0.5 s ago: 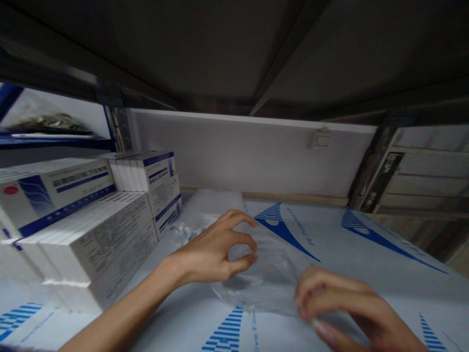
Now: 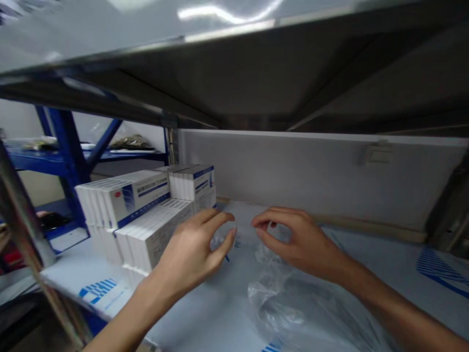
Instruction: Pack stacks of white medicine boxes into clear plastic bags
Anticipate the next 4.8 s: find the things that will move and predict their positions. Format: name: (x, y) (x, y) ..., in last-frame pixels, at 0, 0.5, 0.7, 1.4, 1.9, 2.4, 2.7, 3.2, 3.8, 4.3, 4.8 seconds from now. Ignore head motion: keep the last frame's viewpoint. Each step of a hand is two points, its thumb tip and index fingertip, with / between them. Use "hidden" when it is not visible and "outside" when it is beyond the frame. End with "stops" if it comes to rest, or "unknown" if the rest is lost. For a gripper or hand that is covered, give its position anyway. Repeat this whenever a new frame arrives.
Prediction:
stack of white and blue medicine boxes: (125, 196) (125, 196) (136, 191) (300, 262) (325, 279) (335, 305) (326, 308) (331, 317) (334, 307) (339, 307) (342, 314)
clear plastic bag: (311, 313) (311, 313) (311, 313) (311, 313) (311, 313) (311, 313) (311, 313) (320, 336) (330, 327) (341, 300) (341, 299)
left hand: (234, 230)/(235, 224) (119, 204)/(102, 176) (123, 202)/(107, 172) (255, 290)/(267, 234) (296, 294)/(294, 209) (338, 348)/(340, 249) (297, 341)/(303, 247) (263, 314)/(272, 292) (296, 310)/(284, 301) (300, 262)/(273, 264) (304, 262)/(323, 252)
right hand: (260, 231)/(251, 233) (170, 204)/(150, 187) (155, 207)/(128, 178) (332, 301)/(324, 228) (370, 335)/(338, 255) outside/(342, 278) outside/(336, 284) outside/(341, 285) (396, 341)/(352, 289) (394, 243)/(391, 235) (348, 231)/(350, 228)

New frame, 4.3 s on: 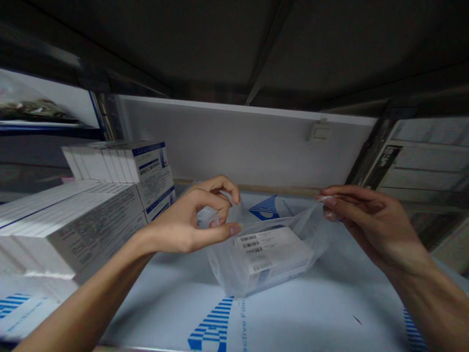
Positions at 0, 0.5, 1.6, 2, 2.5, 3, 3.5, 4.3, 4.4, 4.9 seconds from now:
stack of white and blue medicine boxes: (271, 258) (273, 263) (268, 258) (270, 258) (277, 264) (268, 265) (322, 241) (329, 228) (325, 229) (325, 229)
clear plastic bag: (267, 252) (267, 251) (267, 250) (271, 251) (276, 264) (268, 270) (320, 239) (329, 226) (325, 226) (325, 226)
left hand: (241, 227)/(216, 235) (244, 227)/(262, 215) (271, 220)/(273, 218) (264, 223)/(274, 226) (272, 293)/(263, 290) (259, 211)/(259, 226) (268, 248)/(273, 240) (259, 241)/(255, 237) (245, 225)/(244, 219) (223, 211)/(225, 198)
right hand: (316, 200)/(316, 194) (285, 194)/(288, 192) (268, 221)/(278, 218) (272, 222)/(266, 213) (284, 229)/(284, 226) (282, 283)/(263, 245) (322, 232)/(320, 220) (301, 207)/(304, 193) (286, 207)/(284, 198) (263, 217)/(257, 214)

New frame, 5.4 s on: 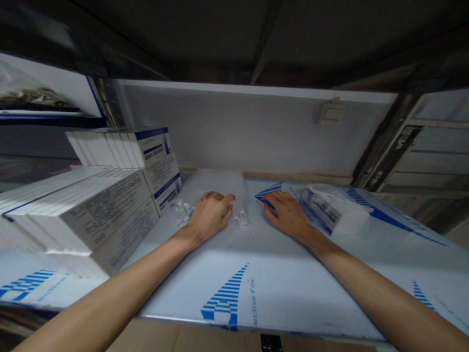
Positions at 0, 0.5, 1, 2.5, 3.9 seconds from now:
clear plastic bag: (220, 194) (226, 193) (237, 196) (242, 196) (246, 198)
left hand: (230, 205)/(234, 200) (248, 214)/(252, 199) (233, 207)/(242, 200) (226, 201)/(234, 198) (222, 202)/(234, 192)
right hand: (267, 205)/(261, 201) (261, 210)/(252, 190) (266, 206)/(264, 203) (280, 209)/(258, 197) unknown

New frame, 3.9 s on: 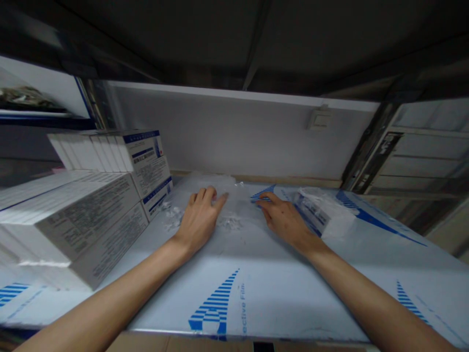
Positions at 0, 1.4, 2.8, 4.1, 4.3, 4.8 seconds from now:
stack of white and blue medicine boxes: (137, 151) (137, 151) (137, 151) (129, 149) (134, 147) (211, 169)
clear plastic bag: (238, 202) (244, 212) (261, 261) (250, 252) stops
left hand: (214, 206)/(226, 197) (223, 207)/(230, 192) (238, 277)/(249, 249) (119, 157)/(117, 134) (125, 154)/(124, 129) (192, 170)/(198, 150)

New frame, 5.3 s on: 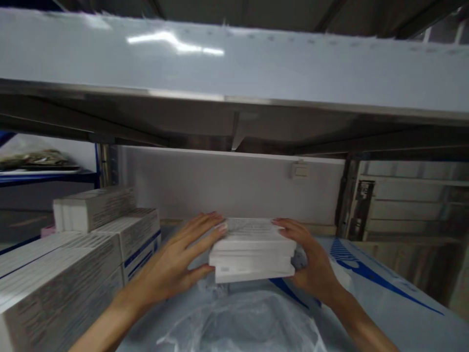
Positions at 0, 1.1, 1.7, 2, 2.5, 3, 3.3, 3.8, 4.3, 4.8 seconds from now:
stack of white and blue medicine boxes: (253, 249) (254, 253) (256, 273) (264, 325) (248, 324) (246, 322) (249, 326) (249, 328) (247, 326) (250, 322)
clear plastic bag: (245, 325) (245, 325) (245, 325) (245, 325) (247, 350) (246, 309) (249, 306) (249, 322) (247, 320) (249, 318)
left hand: (211, 259)/(225, 227) (214, 273)/(214, 219) (207, 301)/(215, 228) outside/(231, 246) outside/(227, 268) (189, 296)/(181, 301) (250, 290)/(258, 265) (268, 276)/(262, 305) (260, 264)/(258, 276) (240, 275)/(255, 278)
right hand: (275, 260)/(278, 233) (271, 287)/(275, 236) (277, 308)/(273, 247) outside/(273, 283) (293, 339)/(262, 274) (297, 246)/(304, 236) (274, 249)/(280, 242) (255, 254)/(247, 248) (257, 290)/(262, 292) (258, 284)/(244, 252)

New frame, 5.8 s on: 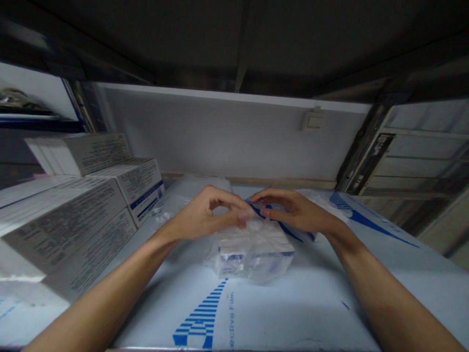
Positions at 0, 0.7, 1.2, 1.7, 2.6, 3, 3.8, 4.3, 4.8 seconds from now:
stack of white and blue medicine boxes: (321, 207) (321, 207) (321, 207) (342, 214) (331, 200) stops
stack of white and blue medicine boxes: (255, 250) (292, 224) (298, 214) (305, 213) (300, 200) stops
clear plastic bag: (320, 204) (320, 204) (320, 204) (344, 211) (332, 197) (330, 197) stops
clear plastic bag: (254, 251) (291, 222) (297, 211) (305, 209) (299, 196) stops
left hand: (254, 216)/(253, 225) (245, 223)/(246, 216) (248, 230)/(249, 221) (280, 236)/(280, 207) (304, 218)/(305, 193) (307, 216)/(307, 189) (208, 191)/(214, 187) (199, 212)/(209, 210) (199, 211)/(204, 210)
right hand: (260, 218)/(248, 205) (280, 212)/(278, 197) (288, 201)/(285, 193) (322, 232)/(319, 193) (319, 213)/(314, 189) (317, 210)/(319, 188) (256, 198)/(253, 196) (241, 216)/(237, 215) (235, 222)/(235, 224)

